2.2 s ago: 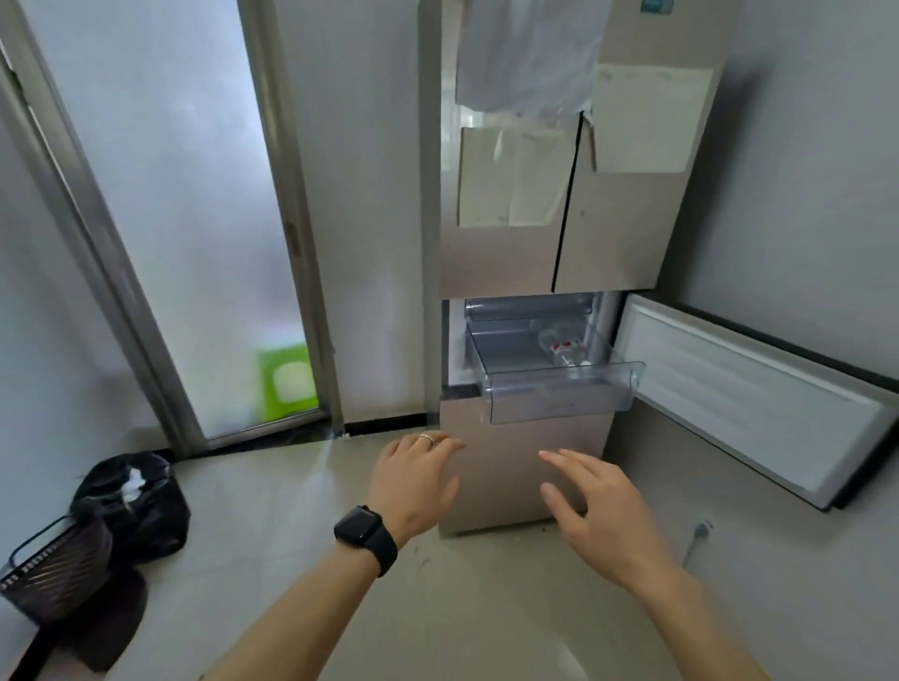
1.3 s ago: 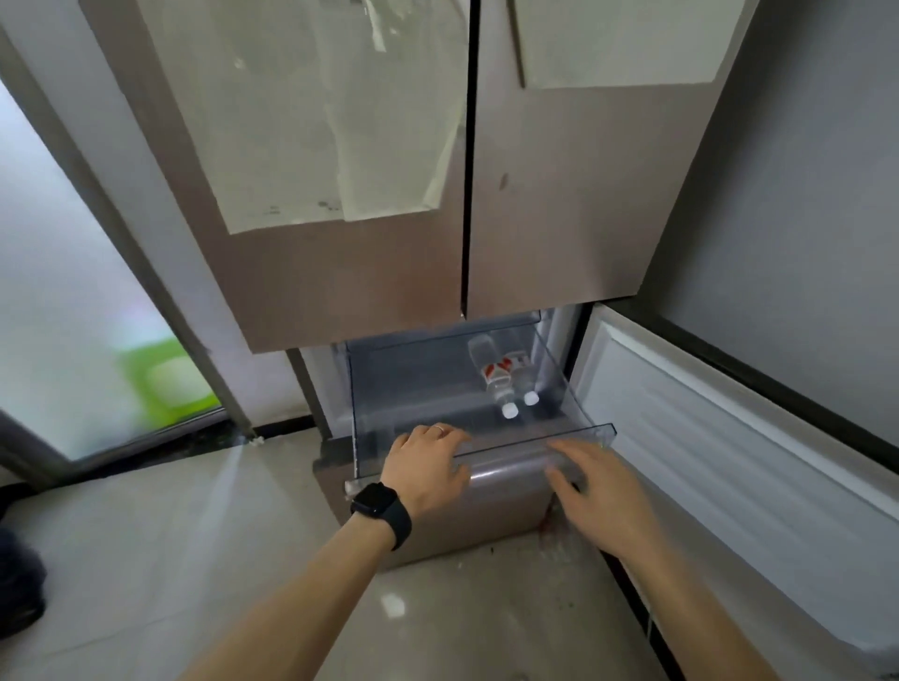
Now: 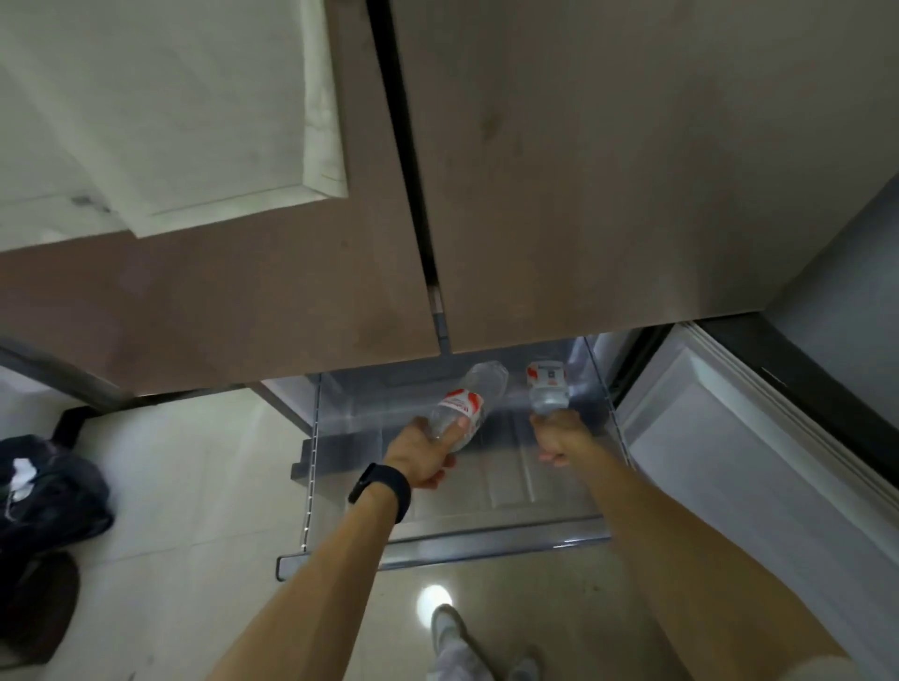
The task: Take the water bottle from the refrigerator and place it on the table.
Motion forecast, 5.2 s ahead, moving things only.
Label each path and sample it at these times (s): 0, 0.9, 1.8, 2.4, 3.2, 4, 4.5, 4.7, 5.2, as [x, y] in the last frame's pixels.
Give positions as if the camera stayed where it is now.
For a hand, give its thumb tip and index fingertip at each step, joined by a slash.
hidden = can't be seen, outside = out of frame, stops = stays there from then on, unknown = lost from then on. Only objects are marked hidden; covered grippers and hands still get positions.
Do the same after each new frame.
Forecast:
clear water bottle with red label: [465, 406] [410, 469] [403, 446] outside hidden hidden hidden hidden hidden
clear water bottle with red label: [548, 392] [509, 448] [503, 454] outside hidden hidden hidden hidden hidden
left hand: [461, 416]/[444, 426] [418, 472]/[414, 435] [430, 459]/[397, 423] outside unknown
right hand: [534, 418]/[544, 432] [514, 424]/[531, 411] [474, 462]/[506, 427] outside/[396, 606] unknown

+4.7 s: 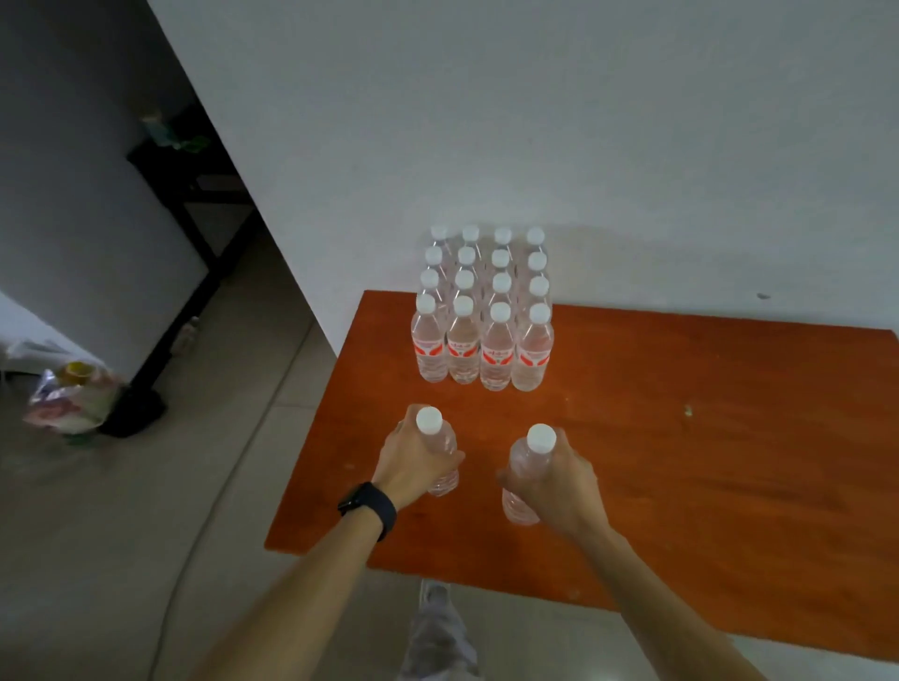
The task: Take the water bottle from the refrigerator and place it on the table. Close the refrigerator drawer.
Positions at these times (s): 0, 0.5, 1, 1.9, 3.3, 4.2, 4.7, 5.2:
clear water bottle with red label: [438, 452] [425, 369] [421, 375] [426, 367] [431, 375] hidden hidden hidden
clear water bottle with red label: [528, 476] [472, 370] [479, 375] [467, 369] [466, 375] hidden hidden hidden
left hand: [461, 449]/[437, 416] [441, 384]/[431, 350] [436, 398]/[405, 357] [442, 392]/[426, 365] [621, 516]/[628, 483] unknown
right hand: [492, 472]/[529, 433] [445, 378]/[476, 345] [453, 390]/[500, 362] [445, 398]/[469, 376] [668, 587]/[678, 561] unknown

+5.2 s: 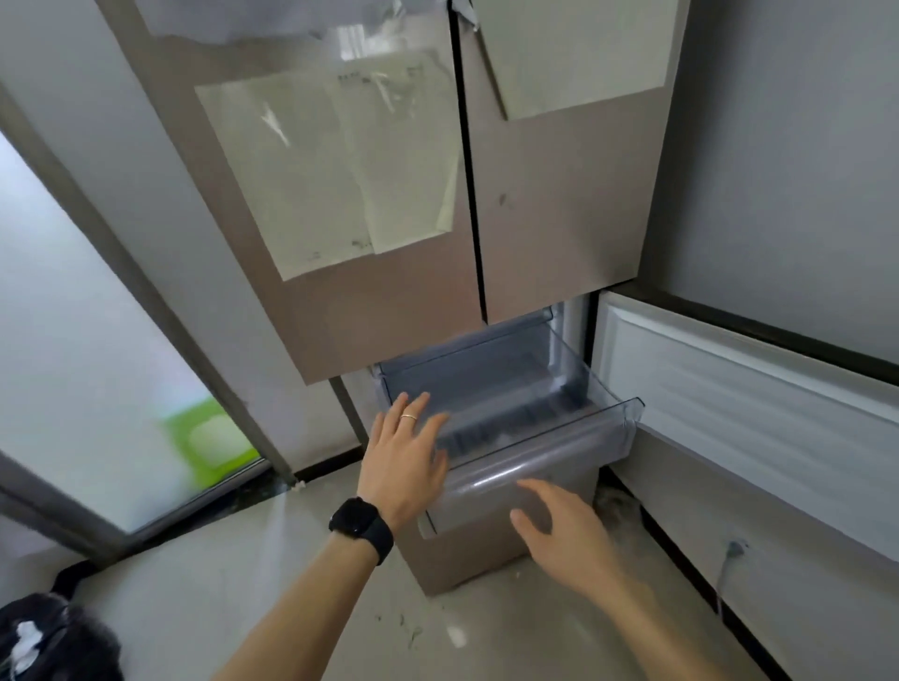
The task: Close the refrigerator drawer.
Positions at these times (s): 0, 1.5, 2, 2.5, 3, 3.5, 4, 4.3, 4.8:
clear plastic refrigerator drawer: [503, 418] [498, 391] [484, 364] [484, 378] stops
refrigerator compartment door with white lining: [759, 414] [759, 414] [759, 414] [759, 414] [759, 414] [814, 419] [797, 437] [740, 484] [540, 464]
left hand: [446, 447]/[446, 406] [416, 339]/[423, 308] [413, 334]/[422, 304] [416, 340]/[423, 306] [489, 378]/[498, 327] [545, 276]/[565, 220] [548, 266]/[565, 218] [528, 293]/[553, 235] [401, 351]/[421, 306]
right hand: [511, 511]/[514, 478] [488, 391]/[519, 393] [463, 357]/[492, 356] [460, 366]/[473, 356] [553, 375]/[563, 366] [721, 303]/[743, 302] [718, 324]/[747, 331] [667, 359]/[706, 356] [501, 414]/[560, 395]

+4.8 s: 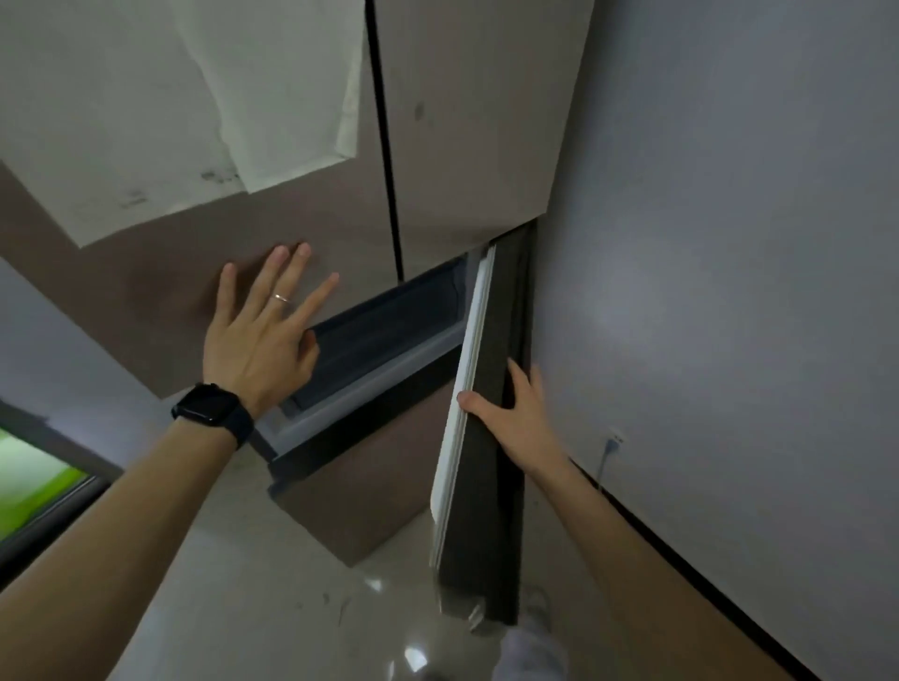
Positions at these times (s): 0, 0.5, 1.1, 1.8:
refrigerator compartment door with white lining: [485, 428] [420, 382] [407, 352] [412, 340]
left hand: [304, 330]/[326, 266] [226, 325]/[244, 273] stops
right hand: [456, 391]/[503, 354] [384, 387]/[433, 371] [316, 344]/[380, 343] [308, 375]/[364, 329]

